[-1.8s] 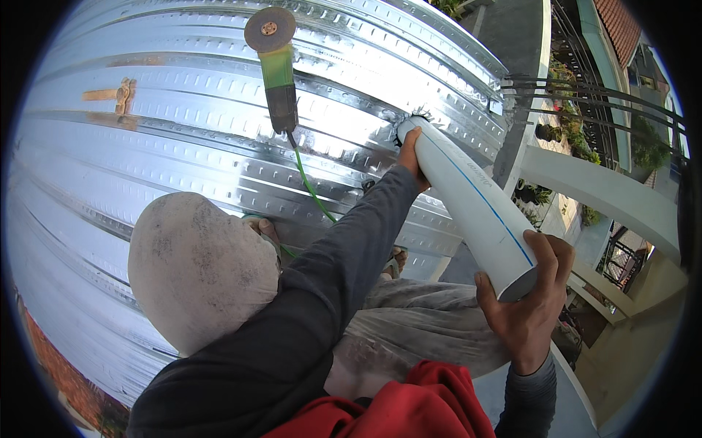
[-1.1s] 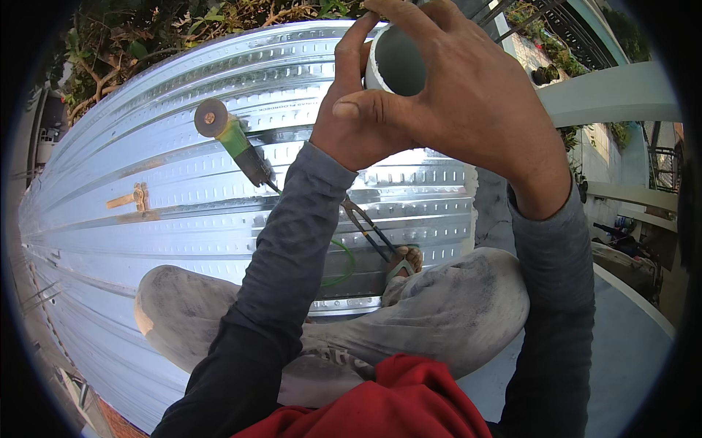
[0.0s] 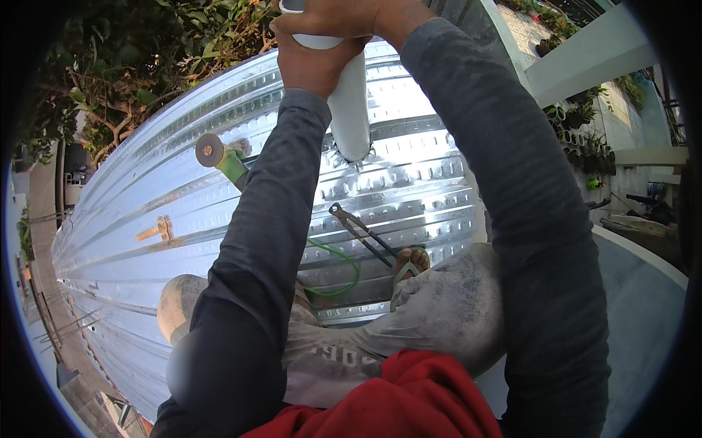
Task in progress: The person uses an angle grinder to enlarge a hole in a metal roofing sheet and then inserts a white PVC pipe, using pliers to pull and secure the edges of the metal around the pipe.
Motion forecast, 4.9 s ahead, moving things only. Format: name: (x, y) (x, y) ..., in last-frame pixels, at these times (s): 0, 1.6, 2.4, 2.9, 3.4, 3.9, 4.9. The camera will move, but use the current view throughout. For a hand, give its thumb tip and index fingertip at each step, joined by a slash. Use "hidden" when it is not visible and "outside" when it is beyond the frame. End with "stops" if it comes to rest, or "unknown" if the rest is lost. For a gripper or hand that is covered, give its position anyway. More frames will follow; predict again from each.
white PVC pipe: (347, 82) hidden hidden (318, 131) (317, 140) (372, 62) (316, 127)
long metal pliers with dark handles: (360, 231) (357, 221) (382, 190) (372, 195) (389, 186) (358, 210) (334, 201)
right hand: (280, 27)/outside (383, 243)/(376, 215) (404, 212)/(401, 200) (376, 197)/(386, 208) (406, 202)/(416, 199) (365, 213)/(372, 220) (335, 203)/(333, 213)

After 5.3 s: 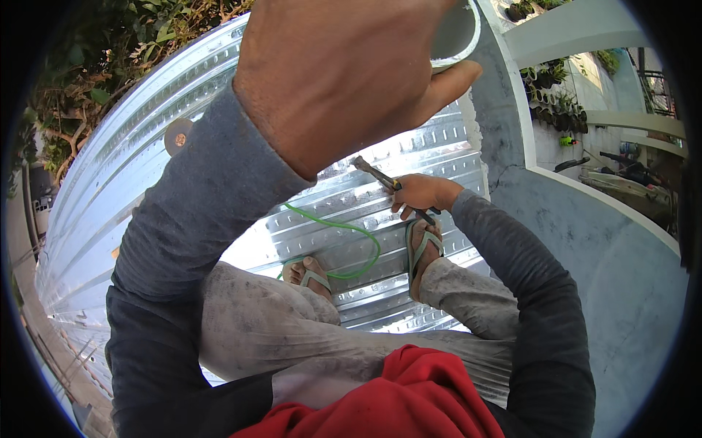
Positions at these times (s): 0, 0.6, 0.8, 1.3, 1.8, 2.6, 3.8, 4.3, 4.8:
white PVC pipe: (455, 35) (405, 37) (392, 73) (365, 69) (367, 26) outside (493, 46) (461, 38) (464, 44)
long metal pliers with dark handles: (393, 184) (435, 77) (442, 7) outside hidden hidden (439, 85) (406, 116) (396, 110)
left hand: (462, 57)/outside (433, 77)/outside (440, 109)/(302, 25) (422, 106)/(354, 37) (409, 8)/outside outside (501, 61)/outside (444, 21)/outside (446, 18)/outside
right hand: (403, 199)/(398, 197) (438, 101)/(438, 88) (444, 36)/(446, 14) outside outside outside (439, 102)/(437, 105) (395, 128)/(396, 138) (399, 104)/(404, 118)

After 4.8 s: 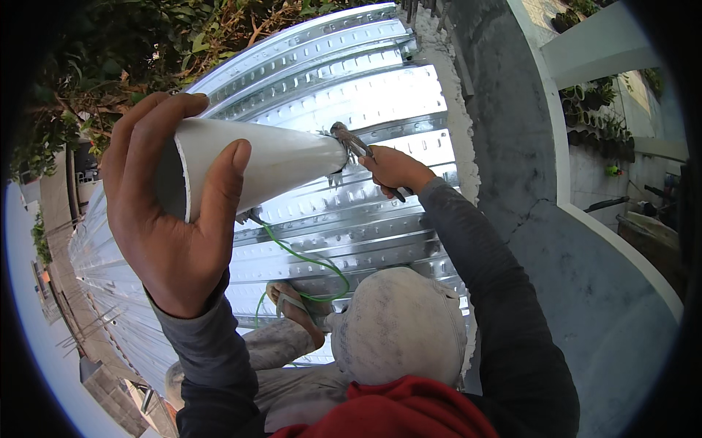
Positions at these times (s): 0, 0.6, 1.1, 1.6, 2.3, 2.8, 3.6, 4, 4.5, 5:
white PVC pipe: (265, 162) (258, 137) (240, 145) (256, 210) (249, 239) (250, 238) hidden hidden hidden hidden
long metal pliers with dark handles: (365, 154) (371, 130) (383, 189) (363, 206) (368, 198) (363, 199) (358, 213) (356, 202) (362, 204) (347, 212)
left hand: (228, 148)/(192, 98) (226, 155)/(182, 105) (239, 163)/(200, 95) (252, 151)/(197, 101) (242, 153)/(191, 112) (238, 150)/(190, 113) (212, 133)/(182, 103) (212, 131)/(180, 100) (219, 126)/(188, 95) (228, 166)/(190, 120)
right hand: (366, 149)/(375, 162) (362, 131)/(379, 141) (367, 184)/(368, 192) (360, 195)/(360, 206) (369, 196)/(367, 197) (365, 199)/(367, 198) (388, 197)/(384, 189) (380, 183)/(382, 176) (385, 194)/(389, 186) (371, 210)/(384, 204)

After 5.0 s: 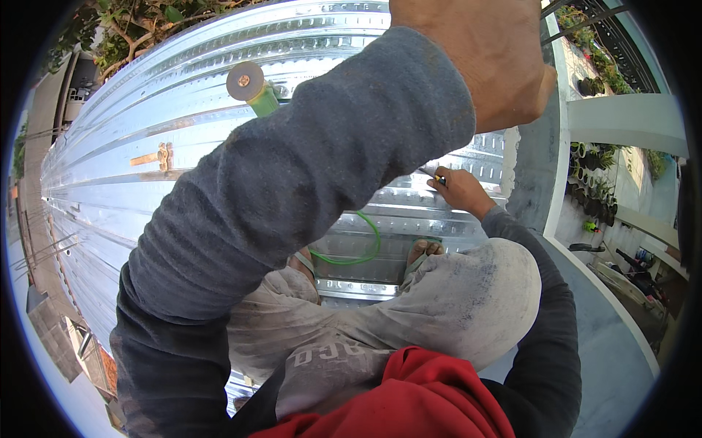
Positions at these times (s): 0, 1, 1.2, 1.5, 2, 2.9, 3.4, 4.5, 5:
white PVC pipe: hidden (494, 9) outside (450, 41) (455, 22) (446, 51) hidden hidden hidden
long metal pliers with dark handles: (434, 175) (375, 153) (365, 182) (382, 195) (407, 185) stops
green angle grinder: (261, 101) (261, 101) (261, 101) (261, 101) (261, 101) (261, 101) (261, 101) (343, 132) (425, 157)
left hand: (539, 77)/(511, 26) (521, 119)/(556, 49) (489, 123)/(548, 5) (452, 178)/(478, 31) (482, 103)/(463, 33) (477, 145)/(492, 65) unknown
right hand: (441, 184)/(449, 184) (379, 151)/(369, 152) (361, 177)/(362, 182) (410, 191)/(424, 182) outside (441, 15)/(485, 13) unknown

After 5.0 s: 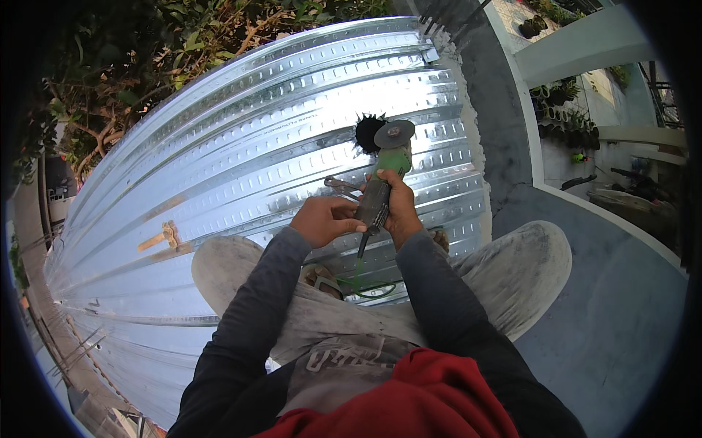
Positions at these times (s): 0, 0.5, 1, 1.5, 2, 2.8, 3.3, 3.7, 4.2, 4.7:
green angle grinder: (385, 175) (374, 181) (368, 168) (357, 170) (328, 187) (331, 183) (330, 174) (334, 168) (315, 176) (274, 209)
left hand: (361, 224)/(354, 212) (346, 219)/(343, 224) (359, 183)/(362, 200) (345, 190)/(350, 188) (318, 236)/(312, 191) (331, 227)/(319, 188) (334, 206)/(324, 178) (341, 191)/(328, 177) (312, 232)/(300, 181) (287, 292)/(251, 227)
right hand: (380, 172)/(372, 175) (368, 168)/(366, 174) (363, 161)/(364, 166) (350, 160)/(347, 170) (322, 183)/(331, 192) (333, 173)/(335, 193) (322, 164)/(320, 187) (326, 154)/(316, 172) (315, 163)/(316, 185) (267, 204)/(266, 206)

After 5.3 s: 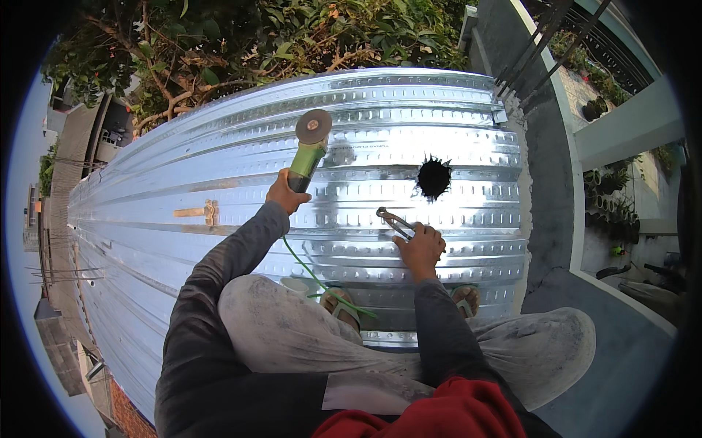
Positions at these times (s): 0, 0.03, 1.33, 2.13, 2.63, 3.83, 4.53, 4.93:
long metal pliers with dark handles: (401, 227) (402, 226) (401, 223) (405, 217) (403, 217) (397, 208) (402, 207) (397, 204)
green angle grinder: (306, 157) (309, 153) (320, 135) (321, 141) stops
left hand: (308, 199)/(291, 174) (311, 194)/(295, 170) (330, 160)/(316, 131) (415, 211)/(410, 224) (405, 210)/(401, 226) (407, 199)/(401, 215) (417, 201)/(404, 218) (406, 203)/(400, 214)
right hand: (395, 237)/(419, 223) (400, 238)/(420, 225) (399, 226)/(395, 232) (395, 215)/(389, 216) (392, 215)/(384, 214) (391, 204)/(384, 205) (400, 207)/(392, 208) (385, 200)/(378, 203)

